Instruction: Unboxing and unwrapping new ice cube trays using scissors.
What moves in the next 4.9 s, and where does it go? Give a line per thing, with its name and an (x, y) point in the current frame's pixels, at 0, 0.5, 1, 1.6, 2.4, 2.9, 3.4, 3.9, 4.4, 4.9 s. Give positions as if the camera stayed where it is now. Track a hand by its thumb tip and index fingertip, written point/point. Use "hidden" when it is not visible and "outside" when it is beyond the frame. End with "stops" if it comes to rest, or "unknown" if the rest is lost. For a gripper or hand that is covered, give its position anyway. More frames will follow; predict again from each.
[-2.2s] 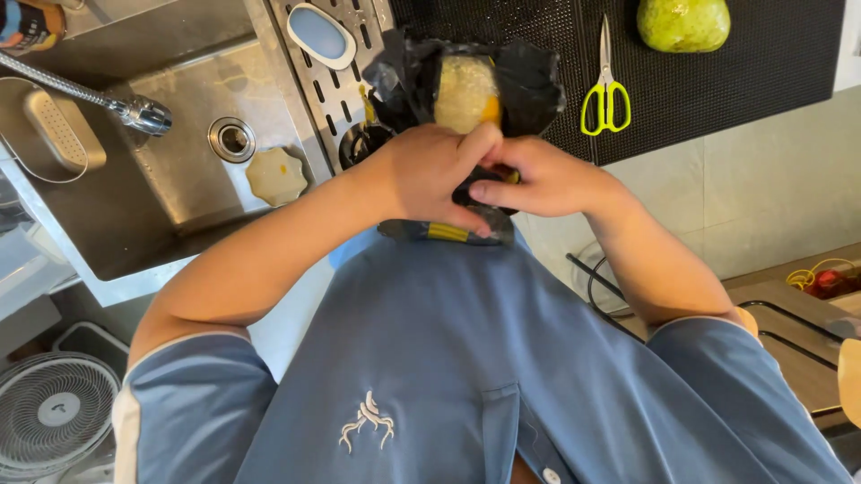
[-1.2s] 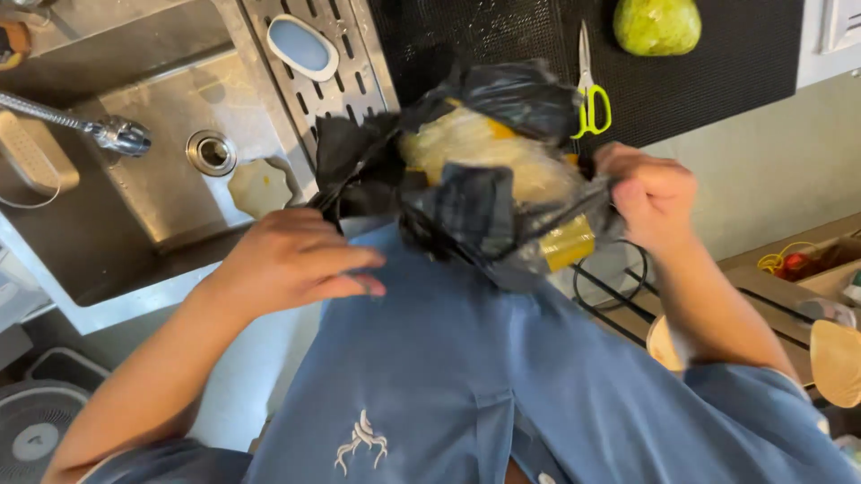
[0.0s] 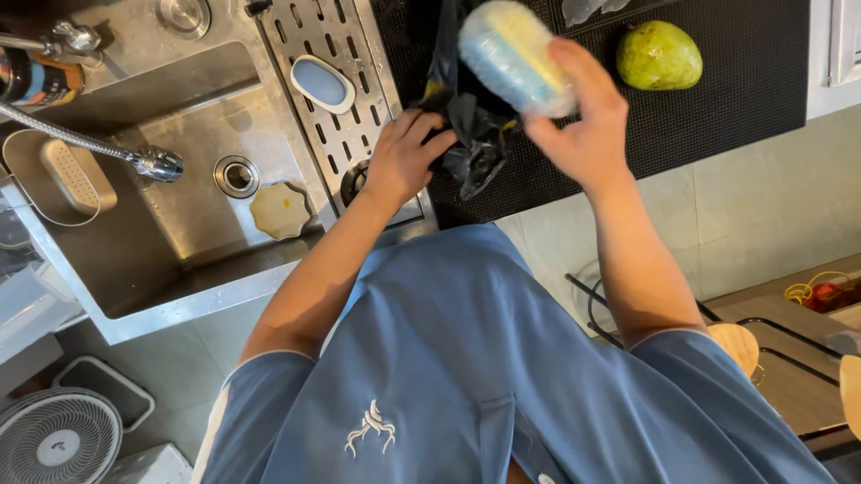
black plastic shipping bag: (460, 121) (428, 67) (382, 88) stops
bubble wrap with yellow tape: (518, 60) (652, 64) (568, 92) (477, 113) (515, 120) (499, 119) (455, 136) (443, 135) stops
green-handled scissors: (578, 124) (578, 124) (590, 113) (597, 108) (630, 187) (596, 223) (549, 205) (490, 208) (480, 199) (479, 189)
left hand: (424, 162)/(448, 133) (399, 121)/(403, 68) (467, 98)/(460, 80) (482, 137)/(430, 95) (501, 117)/(470, 92) (495, 173)/(497, 163) (406, 158)/(419, 156) (456, 184)/(411, 169) (454, 195)/(414, 169) (455, 200)/(420, 173)
right hand: (528, 112)/(558, 49) (825, 69)/(794, 17) (640, 151)/(670, 107) (586, 141)/(604, 126) (616, 214)/(585, 206) (601, 247)/(558, 250) (560, 214)/(519, 219) (514, 203)/(493, 212) (486, 203)/(474, 208) (492, 191)/(478, 199)

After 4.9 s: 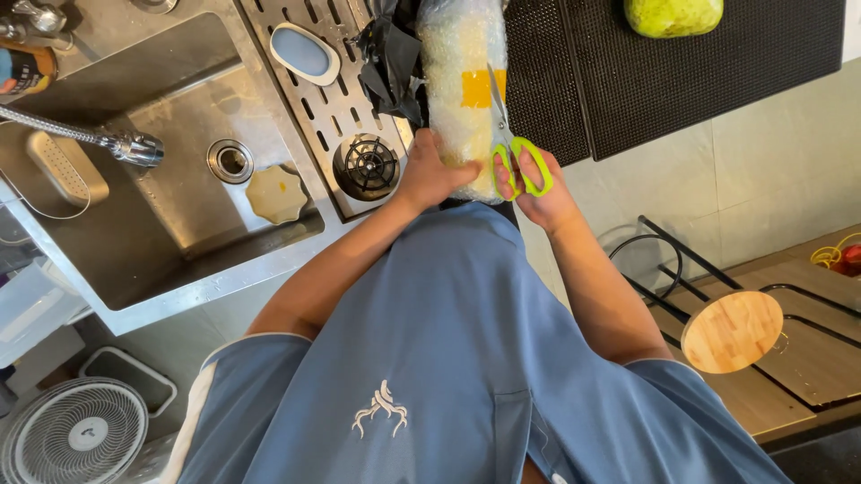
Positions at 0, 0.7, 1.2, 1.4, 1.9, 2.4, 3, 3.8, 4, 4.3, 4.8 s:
bubble wrap with yellow tape: (464, 94) (455, 81) (465, 91) (474, 85) (429, 49) (440, 63) (445, 70) (438, 56) (451, 88) (475, 92) (425, 71)
blue ice cube tray: hidden hidden hidden hidden (472, 80) (526, 77) (548, 87) (499, 120) (513, 123) (594, 108) (470, 66)
yellow ice cube tray: hidden hidden hidden (483, 90) (527, 93) (569, 70) (516, 91) (548, 107) (556, 110) (649, 109) (519, 88)
green-handled scissors: (509, 140) (581, 99) (594, 106) stops
left hand: (478, 164)/(439, 138) (476, 142)/(480, 78) (454, 69)/(441, 48) (411, 58)/(412, 52) (455, 77)/(463, 59) (507, 96)/(507, 63) (502, 80)/(508, 57) (483, 76)/(439, 50) (476, 58)/(469, 51) (416, 19)/(404, 9) (515, 121)/(452, 33)
right hand: (518, 151)/(502, 161) (576, 126)/(593, 109) (466, 94)/(489, 43) (517, 73)/(523, 57) (582, 62)/(579, 52) (533, 110)/(549, 57) (572, 99)/(547, 89) (585, 113)/(557, 81) (590, 113)/(556, 87) (598, 105)/(559, 90) (561, 86)/(550, 66)

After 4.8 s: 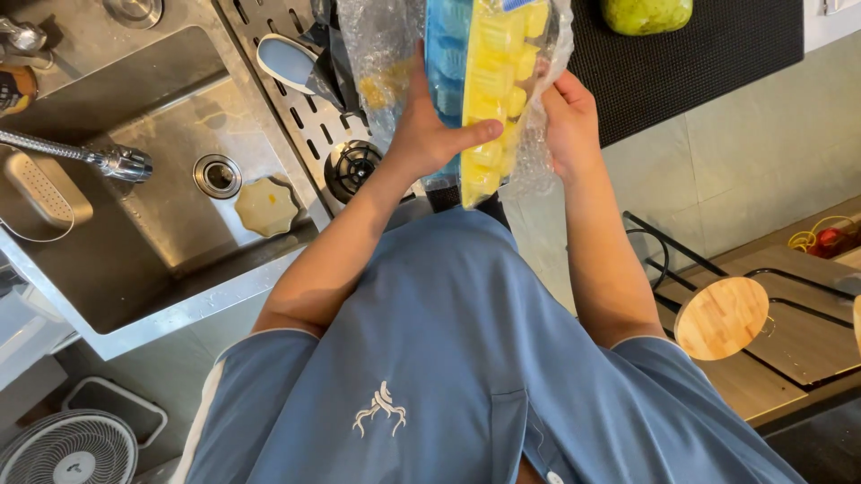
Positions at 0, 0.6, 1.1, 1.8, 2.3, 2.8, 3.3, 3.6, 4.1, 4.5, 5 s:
bubble wrap with yellow tape: (404, 74) (510, 60) stops
blue ice cube tray: (448, 67) (414, 108) (504, 117) (536, 122) (580, 131) (577, 116) (554, 120) (523, 124) (510, 140) (510, 134) (504, 160)
yellow ice cube tray: (498, 87) (377, 114) (448, 98) (468, 82) (453, 81) (460, 85) (449, 86) (445, 65) (447, 52) stops
left hand: (495, 120)/(429, 36) (355, 82)/(419, 65) (442, 105)/(473, 121) (449, 128)/(454, 115) (420, 117)/(432, 113) (421, 131)/(426, 111) (427, 136)/(407, 105) (471, 130)/(437, 72) (498, 84)/(491, 65) (453, 64)/(470, 60) (444, 120)/(446, 108)
right hand: (538, 84)/(527, 65) (555, 60)/(595, 30) (563, 79)/(527, 64) (597, 93)/(576, 78) (647, 107)/(623, 89) (626, 101)/(615, 76) (606, 102)/(595, 77) (565, 109)/(556, 83) (541, 120)/(536, 97) (537, 111)/(540, 85) (509, 137)/(509, 105)

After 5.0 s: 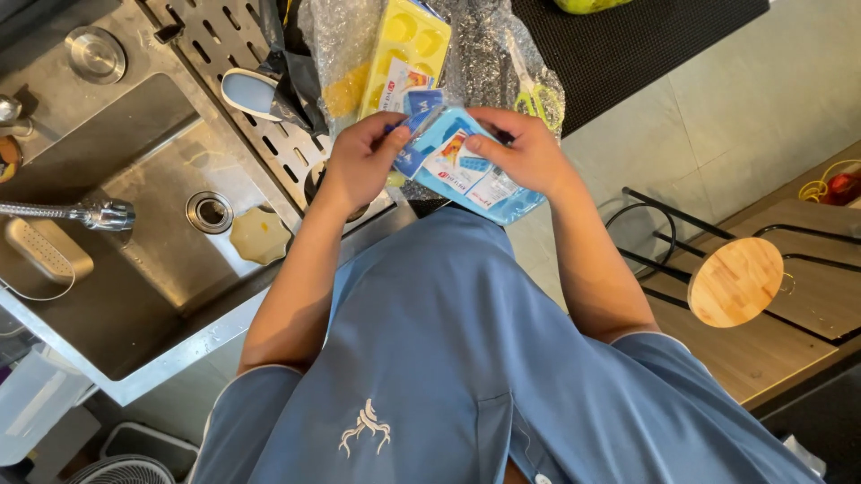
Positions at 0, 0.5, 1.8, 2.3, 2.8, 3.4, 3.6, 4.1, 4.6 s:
blue ice cube tray: (471, 164) (430, 142) (424, 136) stops
green-handled scissors: (530, 87) (530, 87) (625, 117) (629, 133) (541, 185) (339, 249) (258, 306) (304, 247) (285, 278)
left hand: (407, 135)/(409, 123) (367, 144)/(366, 133) unknown
right hand: (472, 141)/(468, 110) (570, 111)/(566, 104) (578, 153)/(579, 151) (566, 153)/(566, 149) (562, 149)/(554, 141) (533, 160)/(523, 148) (514, 184)/(508, 164) (492, 186)/(489, 170) (499, 185)/(495, 169)

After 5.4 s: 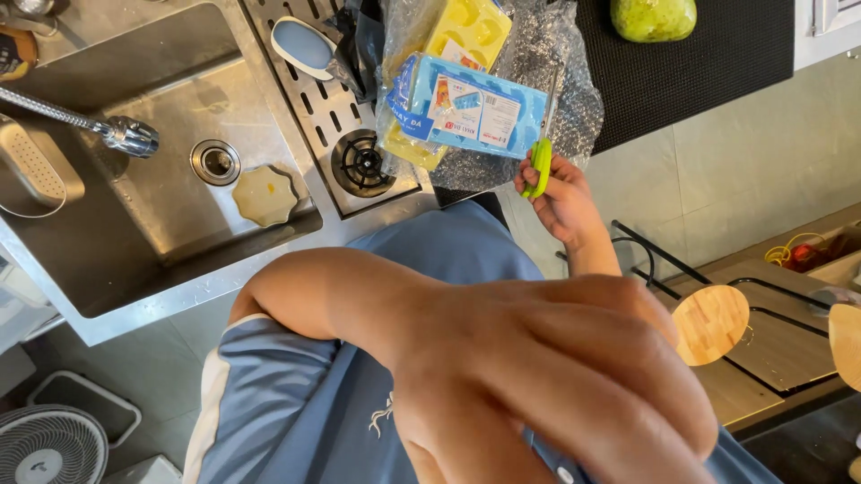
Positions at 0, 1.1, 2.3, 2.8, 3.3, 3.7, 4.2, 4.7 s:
blue ice cube tray: (471, 108) (483, 122) (473, 114) stops
green-handled scissors: (545, 141) (509, 161) (636, 142) (629, 126) (616, 117) (619, 112) (619, 115) (618, 125)
left hand: (567, 404)/(549, 435) (416, 114)/(397, 93) unknown
right hand: (529, 173)/(528, 156) (534, 167)/(504, 178) (617, 143)/(619, 150) (607, 135)/(619, 142) (593, 136)/(609, 137) (595, 135)/(612, 137) (598, 137)/(618, 137) (599, 141)/(619, 140)

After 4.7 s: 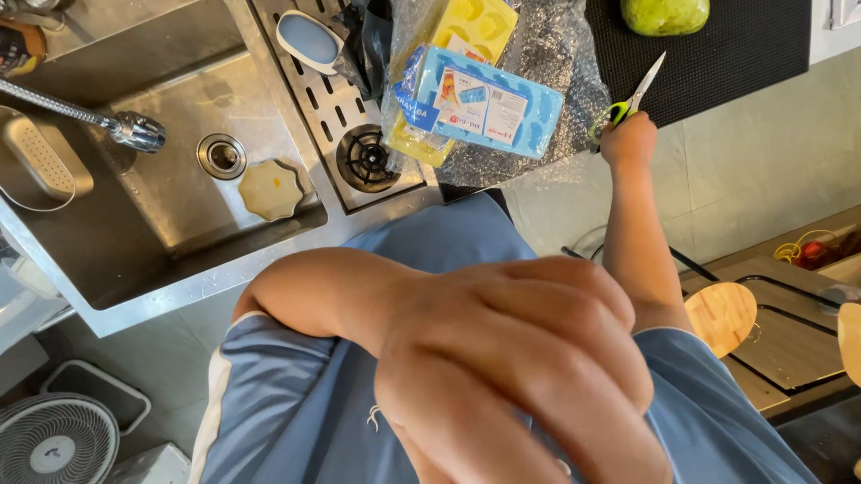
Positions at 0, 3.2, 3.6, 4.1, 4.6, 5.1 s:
green-handled scissors: (630, 106) (563, 137) (555, 140) (552, 140) (550, 131) (583, 146)
left hand: (502, 403)/(548, 419) (520, 477)/(615, 461) outside outside outside (534, 86)/(524, 81)
right hand: (610, 123)/(631, 123) (559, 146)/(545, 147) (553, 150)/(540, 150) (549, 151)/(537, 151) (548, 146)/(538, 146) (593, 152)/(563, 156)

